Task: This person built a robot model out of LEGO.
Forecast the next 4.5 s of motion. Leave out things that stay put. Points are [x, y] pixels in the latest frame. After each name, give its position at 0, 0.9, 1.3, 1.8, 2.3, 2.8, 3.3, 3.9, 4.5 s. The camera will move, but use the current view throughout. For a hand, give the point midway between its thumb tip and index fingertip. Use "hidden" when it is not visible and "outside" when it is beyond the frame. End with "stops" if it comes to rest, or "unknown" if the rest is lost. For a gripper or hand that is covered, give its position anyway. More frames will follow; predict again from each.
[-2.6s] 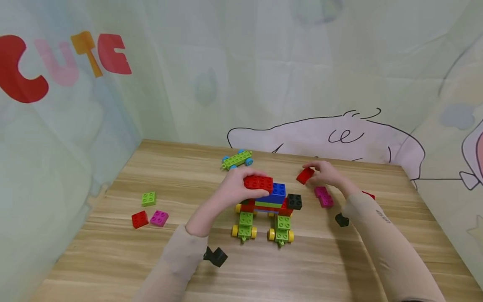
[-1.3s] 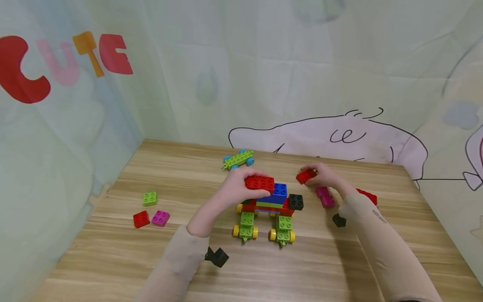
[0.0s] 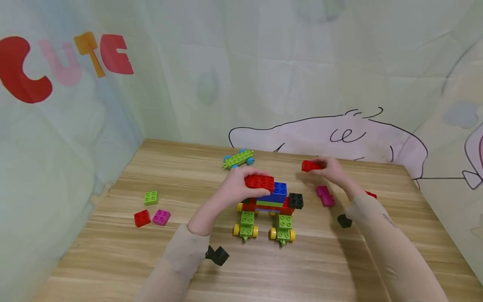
red 2x4 brick: [312, 166] [302, 167] [293, 178] [290, 183] stops
right hand: [299, 166] [286, 167] [276, 177] [273, 183] stops

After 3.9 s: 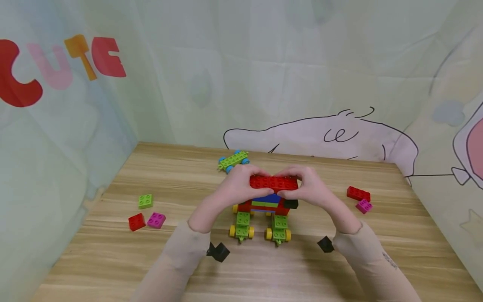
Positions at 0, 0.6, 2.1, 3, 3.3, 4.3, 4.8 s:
right hand: [266, 185] [267, 185] [267, 186] [266, 185] [270, 182] [340, 170] [346, 175]

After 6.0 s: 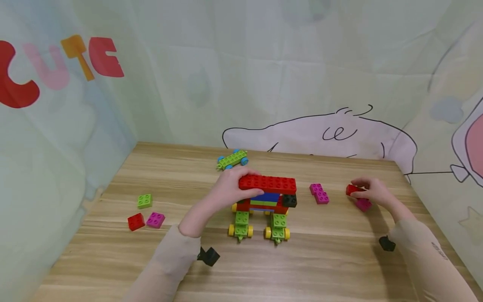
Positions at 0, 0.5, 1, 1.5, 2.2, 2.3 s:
red 2x4 brick: [356, 191] [356, 191] [356, 188] [351, 169] [313, 155] hidden
right hand: [340, 188] [339, 189] [341, 186] [335, 165] [296, 152] unknown

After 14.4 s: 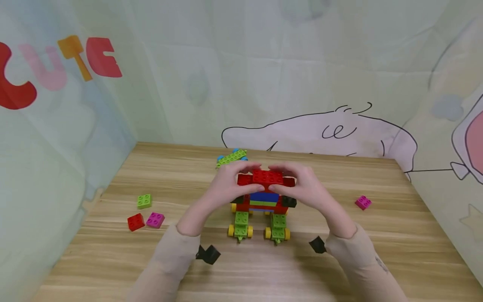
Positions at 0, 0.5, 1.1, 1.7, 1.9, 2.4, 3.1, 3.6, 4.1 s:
magenta 2x2 brick: [155, 220] [155, 220] [155, 220] [155, 220] [155, 220] [155, 220] [155, 220] [160, 215] [174, 198]
left hand: [253, 175] [225, 170] [173, 185] [156, 205] [157, 212] [156, 218] [154, 220] [160, 213] [172, 196]

